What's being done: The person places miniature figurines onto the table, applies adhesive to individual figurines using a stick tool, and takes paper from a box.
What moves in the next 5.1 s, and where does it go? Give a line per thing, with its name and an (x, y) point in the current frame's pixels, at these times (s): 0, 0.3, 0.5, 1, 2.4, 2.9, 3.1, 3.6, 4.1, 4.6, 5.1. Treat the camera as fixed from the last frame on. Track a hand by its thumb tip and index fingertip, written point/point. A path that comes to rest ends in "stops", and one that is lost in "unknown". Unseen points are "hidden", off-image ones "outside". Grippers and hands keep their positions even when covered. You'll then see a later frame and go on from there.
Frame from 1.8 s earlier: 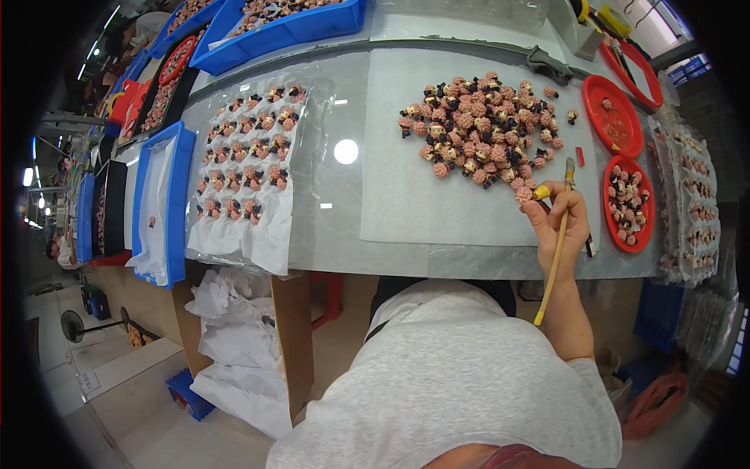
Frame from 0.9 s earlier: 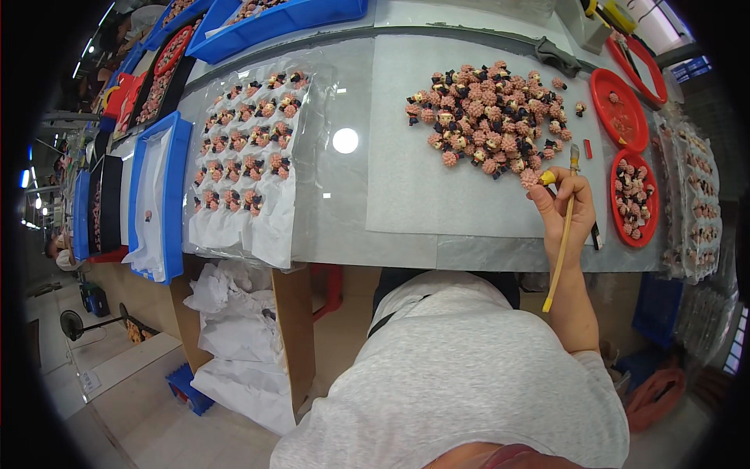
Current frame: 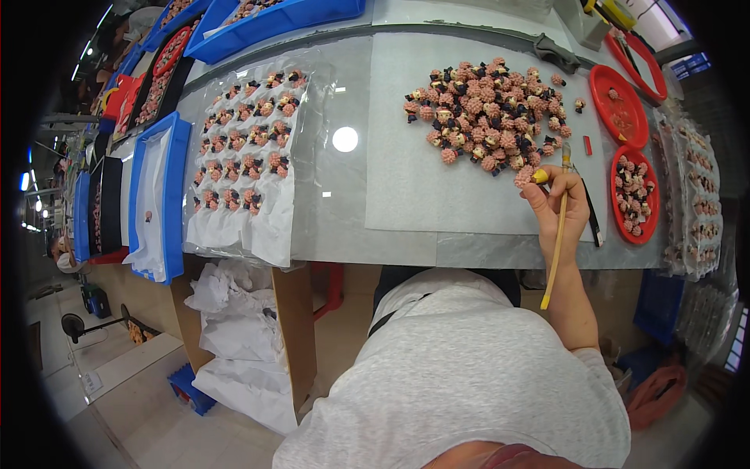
wooden brush with yellow end: (559, 232) (554, 235) (565, 235) (565, 239) (500, 248) (516, 231) (573, 194) (547, 173) (480, 182) (475, 178) (470, 177)
pink and black miniature figurine: (525, 179) (514, 188) (526, 188) (528, 198) (460, 191) (448, 190) (454, 193) (458, 194) (435, 192) hidden hidden
left hand: (350, 333)/(346, 342) (363, 338)/(358, 344) (353, 333)/(415, 337) outside (448, 186)/(460, 175) (435, 184)/(448, 170) (440, 187)/(453, 173) (446, 191)/(457, 176) (422, 179)/(435, 168) (436, 170)/(442, 163) (436, 165)/(440, 156)
right hand: (529, 188)/(550, 190) (529, 187)/(545, 190) (541, 189)/(554, 192) (540, 197)/(554, 202) (464, 211)/(490, 203) (486, 181)/(489, 160) (510, 175)/(486, 174) (493, 175)/(478, 183) (468, 148)/(473, 142) (471, 144)/(475, 141) (467, 149)/(460, 134)

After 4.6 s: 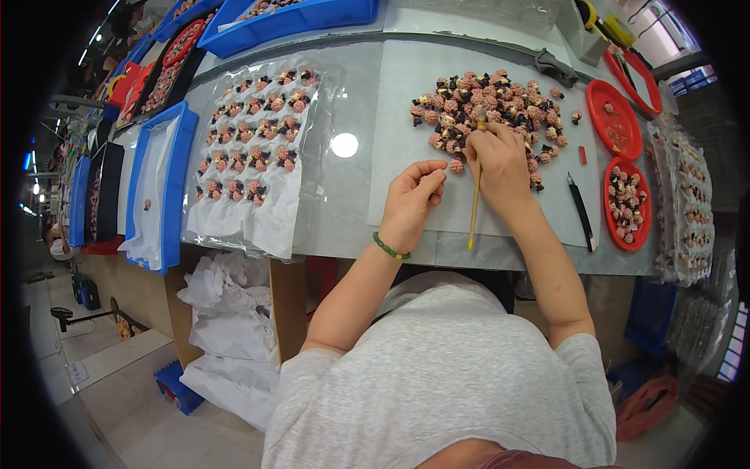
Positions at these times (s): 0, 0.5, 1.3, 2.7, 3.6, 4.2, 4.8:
wooden brush with yellow end: (477, 182) (472, 181) (470, 179) (504, 239) (504, 236) (501, 238) (517, 250)
pink and black miniature figurine: hidden hidden hidden (442, 181) (362, 206) (315, 197) (279, 191)
pink and black miniature figurine: hidden hidden hidden (465, 192) (369, 206) (321, 201) (284, 199)
left hand: (440, 172)/(445, 166) (440, 168)/(443, 160) (438, 165)/(442, 159) (443, 186)/(447, 161) (378, 216)/(365, 183) (322, 195)/(282, 172) (440, 161)/(440, 146)
right hand: (474, 149)/(478, 147) (470, 154)/(464, 139) (464, 159)/(461, 150) (474, 206)/(496, 201) (462, 199)/(472, 197) (460, 198)/(471, 197) (481, 212)/(496, 210)

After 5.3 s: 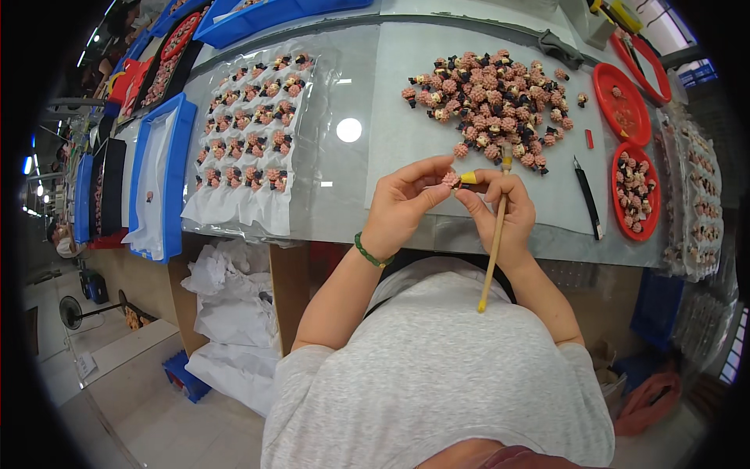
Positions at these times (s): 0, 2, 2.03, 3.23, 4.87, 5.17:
wooden brush with yellow end: (497, 234) (506, 233) (506, 233) (511, 226) (533, 243) (519, 226)
pink and black miniature figurine: (452, 181) (442, 183) (442, 183) (434, 204) hidden hidden
pink and black miniature figurine: hidden (465, 186) (465, 186) (452, 199) hidden hidden
pink and black miniature figurine: hidden hidden hidden hidden (404, 103) (439, 140)
left hand: (448, 184)/(456, 165) (459, 189)/(466, 173) (459, 189)/(466, 173) (446, 214)/(445, 175) (403, 90)/(394, 86) (430, 138)/(433, 124)
right hand: (463, 196)/(487, 194) (474, 200)/(500, 200) (474, 200)/(500, 200) (467, 194)/(475, 187) (503, 211)/(513, 208) (490, 188)/(502, 184)

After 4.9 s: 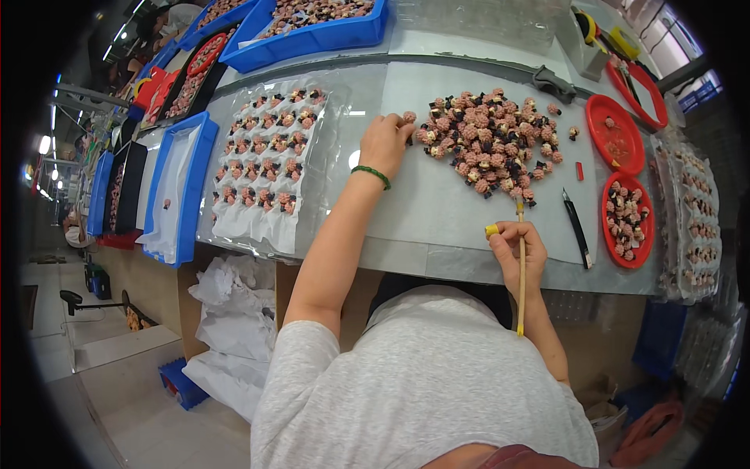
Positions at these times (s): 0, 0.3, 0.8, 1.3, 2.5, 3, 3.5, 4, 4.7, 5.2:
wooden brush with yellow end: (521, 270) (508, 254) (493, 257) (492, 256) (546, 214) (549, 225) (501, 264) (497, 254) stops
pink and black miniature figurine: (409, 137) (437, 173) (457, 207) (460, 206) (460, 212) (456, 206) (446, 203) (435, 201) (442, 211) (445, 213)
pink and black miniature figurine: (409, 118) (409, 118) (409, 118) (409, 118) (409, 118) (409, 118) (409, 109) (466, 196) (469, 206) (472, 206)
left hand: (409, 126)/(401, 121) (428, 171)/(432, 158) (447, 205)/(453, 194) (451, 204)/(458, 187) (454, 211)/(461, 198) (451, 206)/(456, 192) (410, 102)/(396, 105) (456, 193)/(461, 183) (462, 210)/(466, 195) (464, 213)/(469, 198)
right hand: (493, 240)/(504, 236) (482, 218)/(493, 214) (464, 222)/(480, 218) (467, 222)/(486, 221) (494, 210)/(479, 210) (502, 194)/(489, 198) (485, 221)/(473, 227) (468, 212)/(480, 194) (475, 222)/(496, 205) (478, 221)/(499, 205)

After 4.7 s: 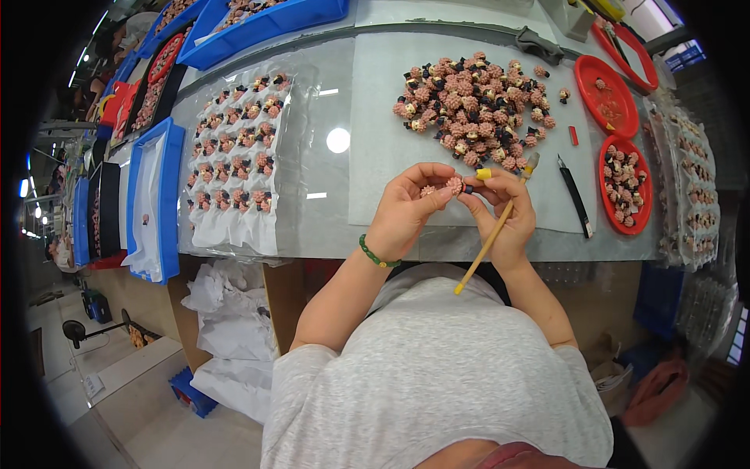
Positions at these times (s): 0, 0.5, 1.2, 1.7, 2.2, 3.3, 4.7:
wooden brush with yellow end: (497, 229) (497, 230) (560, 201) (542, 181) (503, 225) (476, 223) (477, 241)
pink and black miniature figurine: (428, 192) (430, 194) hidden hidden (430, 190) (381, 227) (197, 227)
pink and black miniature figurine: (458, 186) (460, 186) (457, 187) (457, 191) (469, 184) (377, 226) (202, 232)
left hand: (450, 189)/(453, 172) (452, 191)/(455, 175) (450, 187)/(460, 171) (450, 191)/(462, 176) (433, 187)/(438, 147) (404, 218)/(396, 180) (410, 123)/(404, 104)
right hand: (464, 199)/(486, 180) (468, 199)/(489, 180) (513, 181)/(492, 168) (486, 179)/(480, 179) (483, 188)/(502, 186) (432, 201)/(443, 192) (458, 217)/(463, 209)

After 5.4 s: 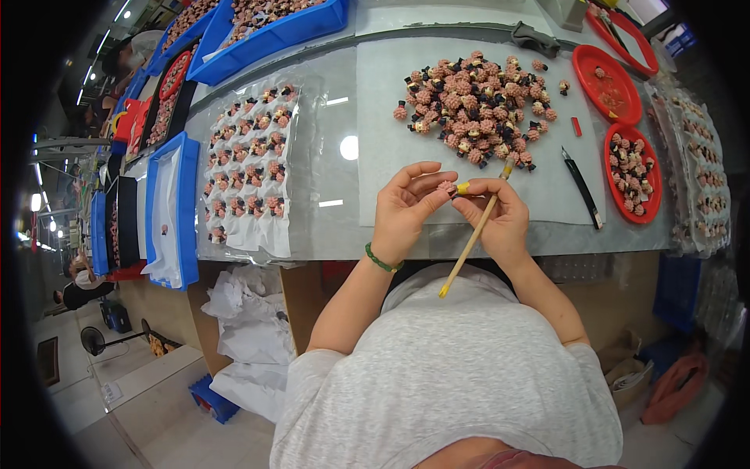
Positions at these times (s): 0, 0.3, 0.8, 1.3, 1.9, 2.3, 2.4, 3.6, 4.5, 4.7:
wooden brush with yellow end: (477, 232) (477, 233) (553, 203) (534, 149) (501, 242) stops
pink and black miniature figurine: (448, 189) (451, 188) (453, 189) (456, 194) hidden hidden hidden (432, 194) stops
pink and black miniature figurine: (420, 125) (420, 125) (420, 125) (420, 125) (420, 127) (421, 126) (424, 131) (462, 192) stops
left hand: (443, 190)/(444, 165) (441, 190)/(449, 174) (443, 190)/(451, 175) (448, 196)/(454, 179) (425, 137)/(415, 123) (422, 135)/(417, 126) (426, 140)/(419, 127) (450, 194)/(456, 178) (457, 197)/(460, 183) (455, 197)/(459, 183)
right hand: (458, 205)/(469, 187) (463, 205)/(471, 189) (512, 176)/(496, 177) (483, 160)/(481, 173) (479, 203)/(474, 205) (479, 201)/(475, 204) (477, 202)/(475, 206) (475, 202)/(484, 194) stops

